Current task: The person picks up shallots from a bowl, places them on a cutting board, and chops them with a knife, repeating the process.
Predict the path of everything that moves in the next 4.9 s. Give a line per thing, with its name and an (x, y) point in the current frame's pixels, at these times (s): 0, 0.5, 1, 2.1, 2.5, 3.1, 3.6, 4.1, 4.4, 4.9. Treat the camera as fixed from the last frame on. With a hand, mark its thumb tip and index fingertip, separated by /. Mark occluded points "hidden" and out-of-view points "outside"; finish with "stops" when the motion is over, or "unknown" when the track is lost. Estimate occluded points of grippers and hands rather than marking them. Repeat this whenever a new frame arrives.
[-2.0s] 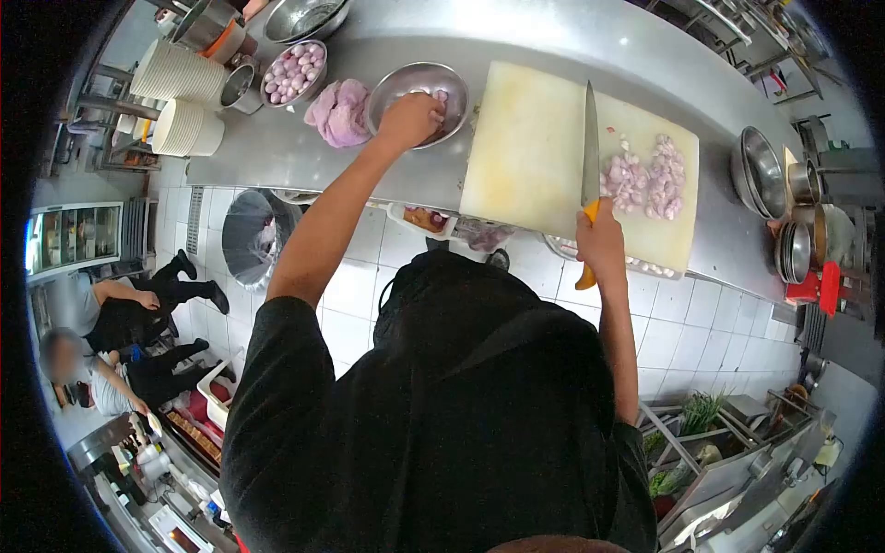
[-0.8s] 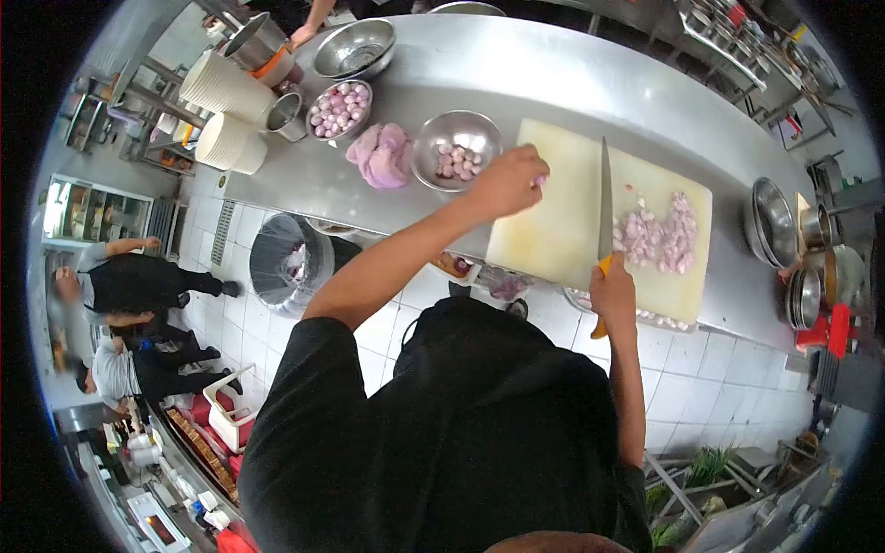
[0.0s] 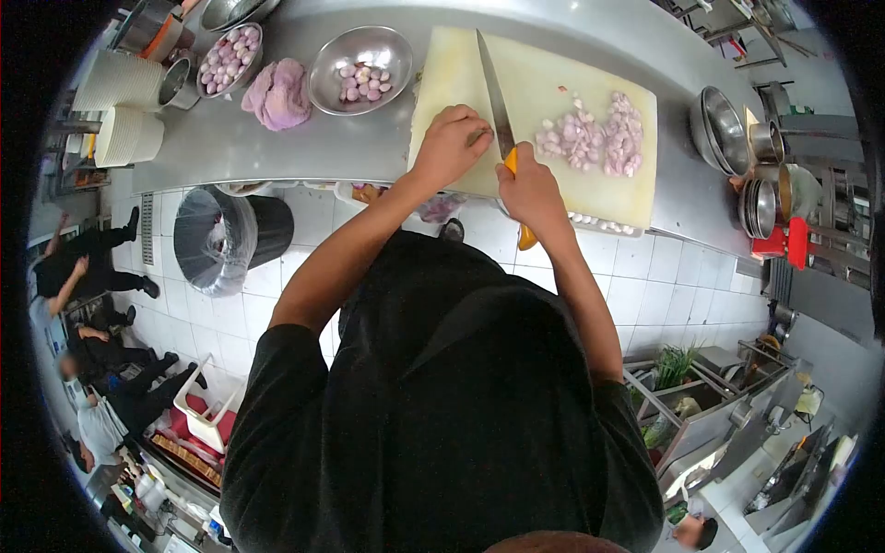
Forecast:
chef's knife with yellow handle: (503, 131) (501, 124) (495, 121) (492, 120) (495, 125) (493, 125) (513, 109) (547, 130) (531, 121) (520, 121)
left hand: (490, 138)/(486, 128) (483, 139)/(484, 130) (482, 138)/(485, 131) (482, 142)/(484, 134) (479, 141)/(481, 134) (481, 141)/(483, 135) (483, 141)/(485, 127) (313, 65)/(310, 49) (348, 80)/(358, 60) (365, 97)/(376, 91)
right hand: (502, 169)/(519, 161) (499, 163)/(514, 155) (496, 161)/(508, 153) (490, 161)/(502, 150) (497, 160)/(508, 155) (492, 166)/(505, 155) (510, 146)/(522, 138) (537, 164)/(547, 159) (524, 156)/(538, 149) (510, 160)/(527, 154)

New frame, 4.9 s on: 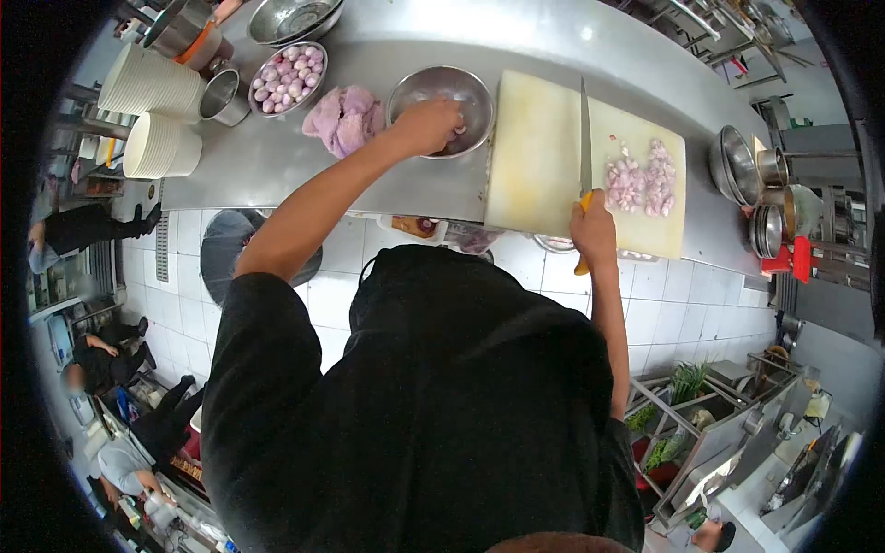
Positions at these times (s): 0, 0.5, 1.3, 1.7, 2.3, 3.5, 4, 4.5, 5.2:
left hand: (444, 137)/(454, 131) (449, 130)/(450, 123) (560, 165)/(567, 162) (561, 179)/(562, 172) (561, 178)/(559, 173) (555, 179)/(557, 176) stops

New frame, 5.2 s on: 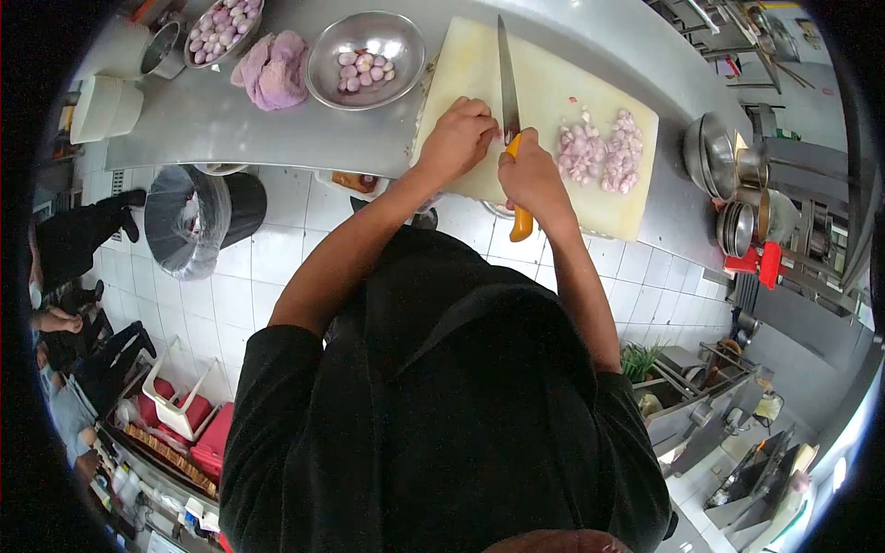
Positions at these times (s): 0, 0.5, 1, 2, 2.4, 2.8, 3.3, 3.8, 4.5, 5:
chef's knife with yellow handle: (512, 120) (521, 113) (512, 136) (551, 147) (549, 146) (550, 147) (551, 147) (524, 135) (517, 135) (514, 136)
peeled shallot: hidden hidden hidden hidden hidden (391, 62) (505, 142) (493, 141) (502, 142) (502, 143)
left hand: (489, 135)/(495, 130) (494, 138)/(497, 132) (422, 84)/(425, 68) (392, 47)/(397, 40) (379, 62)/(393, 51) (384, 67)/(395, 57) (507, 148)/(512, 140) (493, 141)/(495, 137) stops
right hand: (506, 158)/(517, 153) (518, 149)/(528, 145) (506, 175)/(517, 169) (540, 182)/(553, 175) (541, 179)/(554, 171) (541, 183)/(555, 170) (541, 183)/(556, 174) (516, 167)/(531, 163) (513, 166)/(527, 164) (509, 170)/(521, 166)

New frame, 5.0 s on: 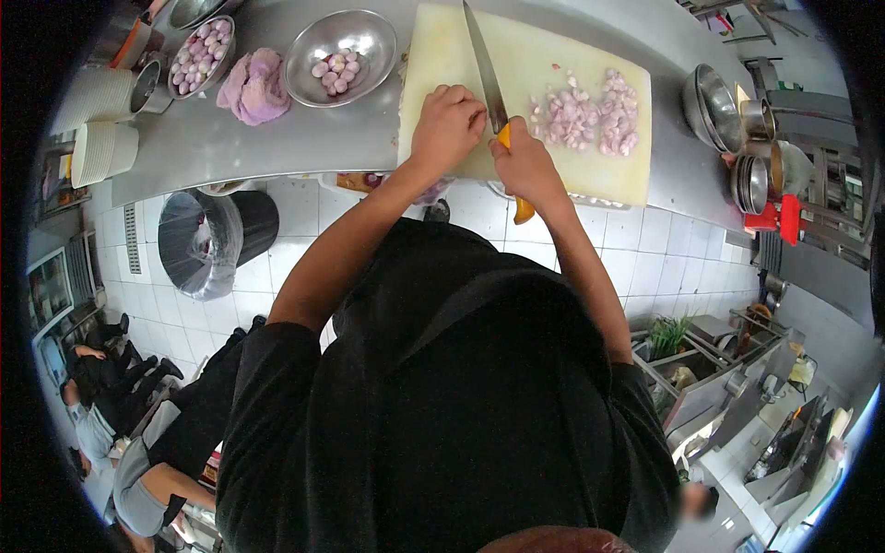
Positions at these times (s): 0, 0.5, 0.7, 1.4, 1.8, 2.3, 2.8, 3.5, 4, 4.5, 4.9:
chef's knife with yellow handle: (496, 109) (496, 100) (492, 97) (489, 97) (487, 98) (499, 95) (495, 106) (544, 115) (528, 109) (500, 107) (494, 102)
left hand: (481, 117)/(480, 114) (478, 117)/(481, 115) (477, 115)/(480, 114) (476, 115)/(478, 115) (475, 118)/(477, 119) (477, 116)/(481, 104) (359, 58)/(358, 49) (358, 59)/(359, 58) (496, 119)/(496, 107) (481, 113)/(476, 108) (478, 115)/(476, 110)
right hand: (496, 144)/(509, 139) (496, 134)/(509, 128) (496, 132)/(507, 128) (492, 137)/(504, 128) (489, 139)/(502, 133) (505, 126)/(515, 120) (497, 140)/(507, 133) (536, 142)/(546, 141) (520, 141)/(535, 138) (497, 138)/(514, 133) (490, 135)/(504, 133)

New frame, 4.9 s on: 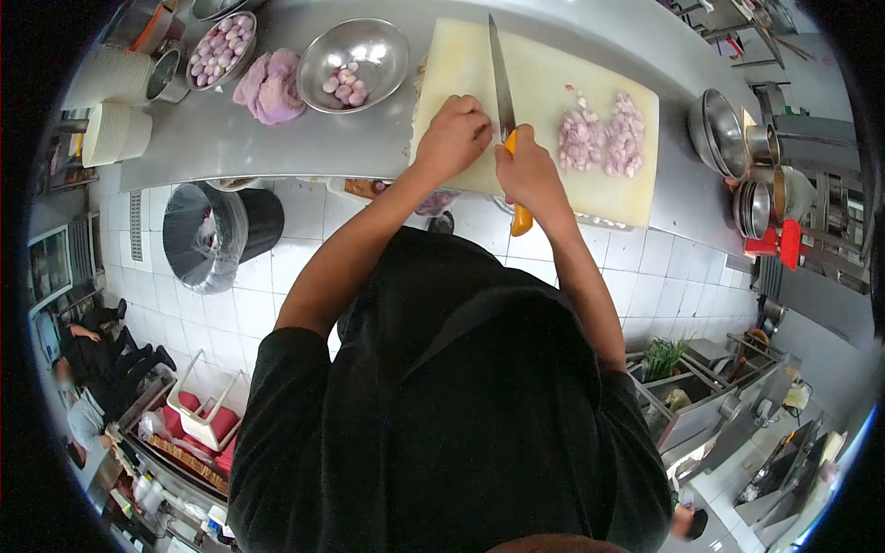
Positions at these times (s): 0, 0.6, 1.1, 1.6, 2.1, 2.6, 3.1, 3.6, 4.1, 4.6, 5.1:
chef's knife with yellow handle: (506, 119) (504, 108) (507, 106) (507, 107) (503, 107) (516, 104) (504, 106) (484, 126) (574, 133) (534, 126) (530, 127)
peeled shallot: (488, 129) (495, 127) (497, 124) (498, 124) (497, 126) (501, 126) (506, 115) (513, 126) hidden hidden hidden
left hand: (490, 131)/(488, 126) (493, 129)/(493, 120) (493, 127)/(495, 122) (490, 129)/(494, 123) (489, 130)/(493, 124) (493, 130)/(497, 123) (499, 134)/(495, 123) (503, 70)/(498, 60) (331, 73)/(327, 59) (362, 82)/(373, 78) (363, 77)/(370, 72)
right hand: (500, 151)/(514, 150) (499, 144)/(513, 138) (504, 139)/(517, 134) (504, 141)/(516, 138) (503, 142)/(512, 139) (518, 138)/(529, 131) (510, 164)/(529, 148) (482, 172)/(499, 154) (567, 163)/(575, 151) (529, 165)/(542, 148) (523, 166)/(534, 147)

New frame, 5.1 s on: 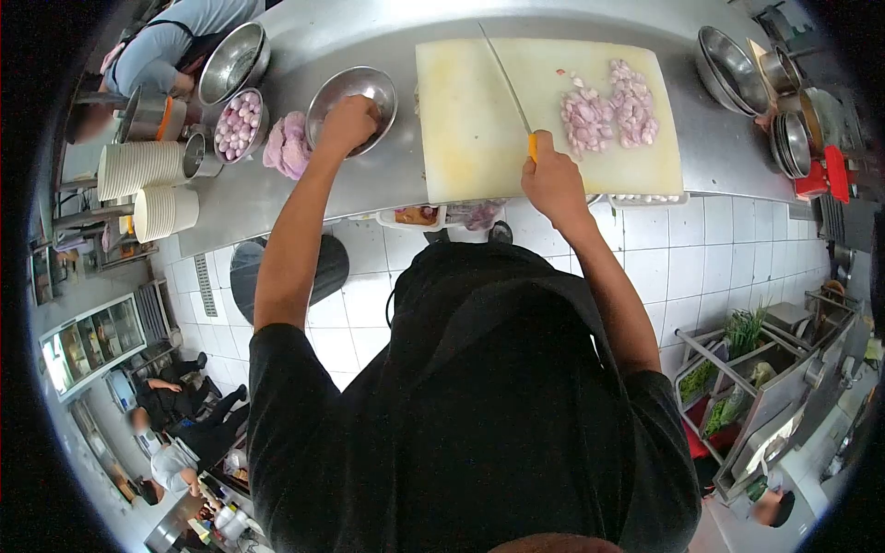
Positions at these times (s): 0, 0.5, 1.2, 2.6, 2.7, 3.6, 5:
chef's knife with yellow handle: (527, 122) (526, 123) (504, 144) (519, 119) (523, 120) (509, 123) (507, 129)
left hand: (367, 119)/(373, 113) (486, 134)/(485, 123) (484, 135)/(481, 124) (493, 136)/(491, 124) (494, 136)/(492, 124) (281, 233)/(276, 222) (492, 130)/(488, 123)
right hand: (531, 162)/(537, 140) (530, 160)/(541, 144) (510, 176)/(523, 165) (524, 154)/(535, 141) (529, 155)/(540, 143) (518, 161)/(528, 147) (519, 166)/(531, 151)

